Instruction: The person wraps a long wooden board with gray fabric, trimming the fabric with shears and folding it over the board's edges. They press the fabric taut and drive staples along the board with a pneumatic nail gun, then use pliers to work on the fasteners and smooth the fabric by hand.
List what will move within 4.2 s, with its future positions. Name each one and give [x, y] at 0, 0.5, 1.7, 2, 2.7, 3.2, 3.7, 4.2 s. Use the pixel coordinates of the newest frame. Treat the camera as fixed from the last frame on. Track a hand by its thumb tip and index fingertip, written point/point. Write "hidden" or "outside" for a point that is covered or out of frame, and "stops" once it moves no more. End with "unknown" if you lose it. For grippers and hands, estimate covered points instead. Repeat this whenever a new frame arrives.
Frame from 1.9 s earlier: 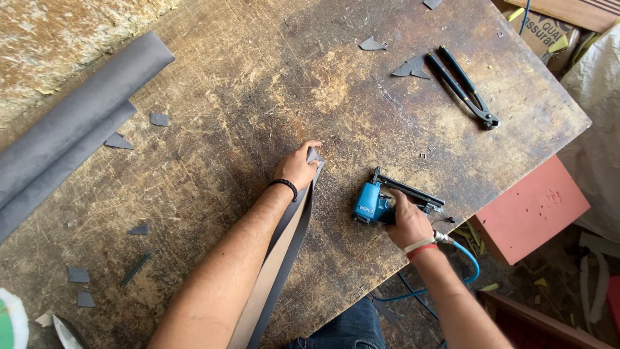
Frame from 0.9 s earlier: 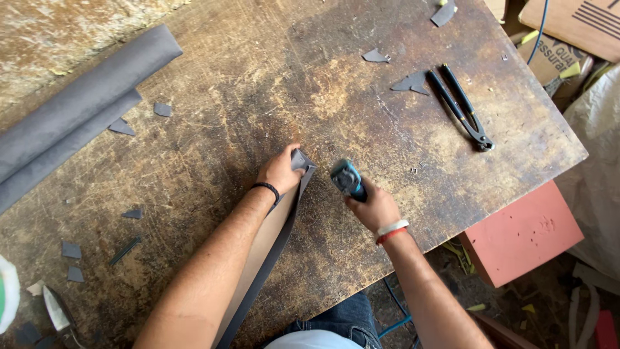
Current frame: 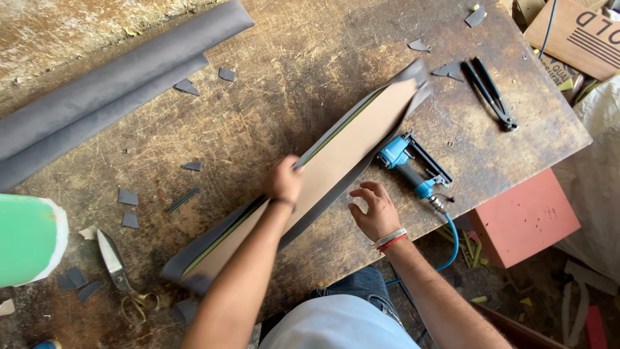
long wooden board wrapped in gray fabric: [310, 179] [338, 149] [360, 132] [362, 131] [359, 117] [354, 119] [365, 122] [368, 118]
blue pneumatic staple gun: [412, 167] [412, 167] [412, 167] [412, 167] [412, 167] [412, 167] [412, 167] [404, 155]
left hand: [300, 166]/[297, 160] [222, 226]/[217, 241] [286, 232]/[277, 205] [280, 226]/[276, 204] [272, 211]/[270, 206] [275, 223]/[275, 203] [293, 230]/[282, 202] [293, 230]/[281, 201]
right hand: [351, 206]/[352, 195] [311, 236]/[313, 224] [289, 223]/[277, 196] [286, 224]/[273, 212] [279, 199]/[280, 214] [283, 225]/[284, 227] [307, 226]/[308, 222] [396, 172]/[420, 146]

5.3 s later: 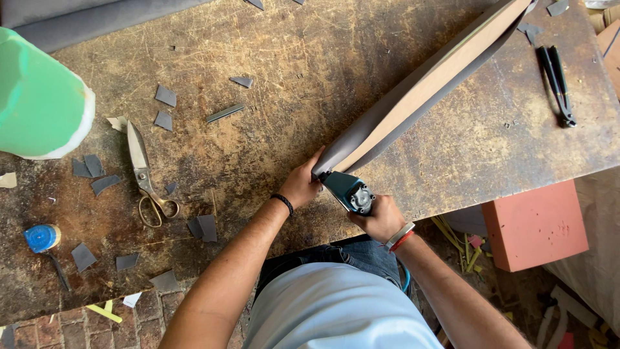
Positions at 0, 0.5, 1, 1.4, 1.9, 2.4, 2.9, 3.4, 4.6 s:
long wooden board wrapped in gray fabric: [426, 89] [418, 97] [371, 143] [359, 150] [364, 144] [360, 146] [360, 145] [359, 142] [384, 135]
blue pneumatic staple gun: [353, 197] [371, 194] [437, 204] [499, 180] [480, 150] [453, 138] [454, 134] [456, 128] [379, 179]
left hand: [321, 181]/[323, 145] [316, 190]/[318, 169] [279, 169]/[279, 160] [414, 164]/[408, 149] [406, 146]/[397, 145] [404, 144]/[391, 141] [405, 142]/[393, 138] [369, 177]/[353, 164] [342, 181]/[330, 174]
right hand: [352, 215]/[363, 218] [366, 213]/[372, 217] [417, 218]/[426, 227] [470, 195]/[475, 204] [469, 172]/[470, 161] [451, 162]/[458, 160] [451, 158]/[459, 156] [446, 149]/[450, 149] [386, 196]/[390, 189]

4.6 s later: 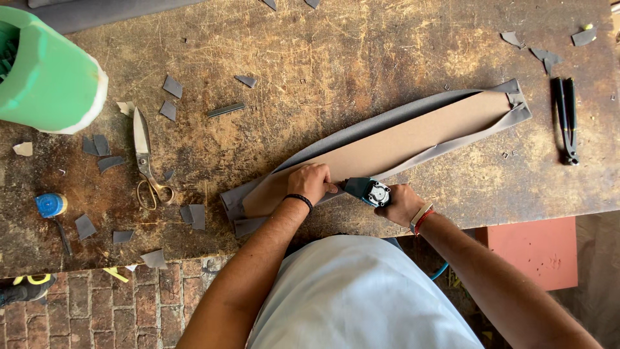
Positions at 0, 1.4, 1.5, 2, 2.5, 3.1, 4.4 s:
long wooden board wrapped in gray fabric: [383, 150] [359, 163] [354, 164] [408, 178] [424, 178] [408, 169] [405, 167]
blue pneumatic staple gun: [370, 194] [510, 187] [516, 185] [535, 203] [535, 203] [535, 203] [522, 140]
left hand: [336, 189]/[325, 181] [384, 119]/[376, 118] [380, 115]/[373, 117] [410, 199]/[402, 190] [491, 135]/[490, 116] [468, 140]/[492, 104] [461, 132]/[496, 94]
right hand: [376, 210]/[382, 203] [477, 204]/[496, 179] [479, 200]/[497, 179] [504, 126]/[484, 126] [499, 139]/[487, 138] [480, 133]/[472, 136] [494, 154]/[497, 158]

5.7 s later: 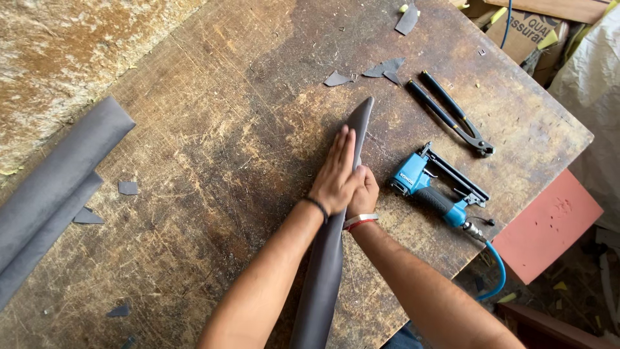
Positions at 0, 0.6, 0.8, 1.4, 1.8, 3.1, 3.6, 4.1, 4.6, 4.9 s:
long wooden board wrapped in gray fabric: [329, 238] [315, 243] [311, 243] [310, 240] [311, 238] [326, 225] [316, 225] [312, 228] stops
blue pneumatic staple gun: [438, 188] [432, 183] [424, 173] [374, 159] [366, 186] [420, 186] [414, 177] [370, 166] [358, 200] [369, 201]
left hand: [363, 164]/[348, 129] [335, 193]/[328, 141] [333, 189]/[326, 139] [328, 192]/[323, 140] [328, 194]/[323, 139] [340, 197]/[320, 161] [328, 203]/[317, 156] [325, 200]/[314, 154] [321, 210]/[310, 153] [322, 211]/[314, 155]
right hand: [362, 162]/[349, 161] [400, 203]/[432, 171] [413, 194]/[427, 159] [371, 172]/[386, 168] [365, 200]/[386, 199] [345, 171]/[332, 173] [399, 199]/[418, 162] [364, 180]/[379, 173] [356, 212]/[380, 210] [367, 213]/[380, 211]

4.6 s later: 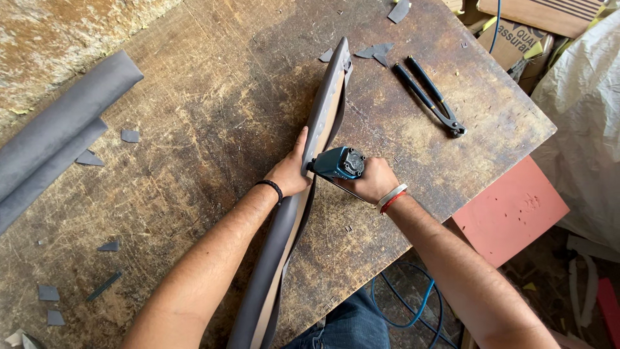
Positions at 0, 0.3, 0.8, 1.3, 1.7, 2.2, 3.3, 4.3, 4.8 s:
long wooden board wrapped in gray fabric: [297, 194] [300, 196] [281, 201] [267, 195] stops
blue pneumatic staple gun: [341, 169] [350, 169] [389, 210] [400, 207] [427, 196] [414, 180] [468, 223] [441, 199] [407, 187]
small strip of staples: hidden hidden hidden hidden hidden [370, 146] [399, 173] hidden hidden
left hand: [307, 179]/[302, 125] [308, 180]/[305, 126] [288, 174]/[273, 137] [370, 218]/[357, 177] [408, 236]/[396, 196] [388, 216]/[382, 185] [402, 182]/[392, 176] [384, 207]/[386, 197] [371, 191]/[380, 204]
right hand: [339, 182]/[361, 183] [348, 182]/[361, 182] [387, 195]/[375, 196] [395, 190]/[378, 191] [434, 179]/[415, 184] [418, 162]/[399, 175] [478, 215]/[455, 210] [447, 183]/[426, 181] [403, 171]/[386, 183]

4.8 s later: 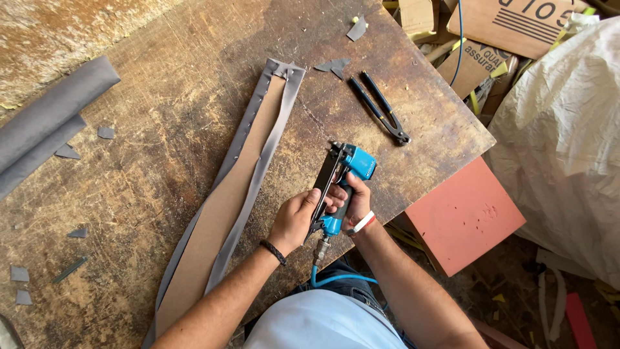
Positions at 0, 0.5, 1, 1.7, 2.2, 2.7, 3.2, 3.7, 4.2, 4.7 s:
blue pneumatic staple gun: [338, 186] [323, 163] [315, 160] stops
black long-handled pliers: [380, 109] [380, 109] [373, 98] [231, 95] [202, 115] [271, 96] [224, 101] [201, 107] [334, 64] [356, 115]
left hand: [317, 191]/[328, 204] [285, 191]/[282, 182] [272, 214]/[242, 174] [273, 209]/[246, 168] [274, 208]/[247, 167] [274, 209]/[247, 168] [273, 208]/[247, 166] [273, 208]/[247, 167] [273, 210]/[246, 168] [215, 205]/[204, 199]
right hand: [351, 175]/[337, 185] [324, 178]/[336, 161] [364, 120]/[394, 91] [234, 106]/[229, 91] [207, 124]/[202, 111] [273, 82]/[271, 84] [229, 104]/[223, 93] [207, 111]/[207, 112] [332, 61]/[329, 66] [342, 128]/[353, 98]

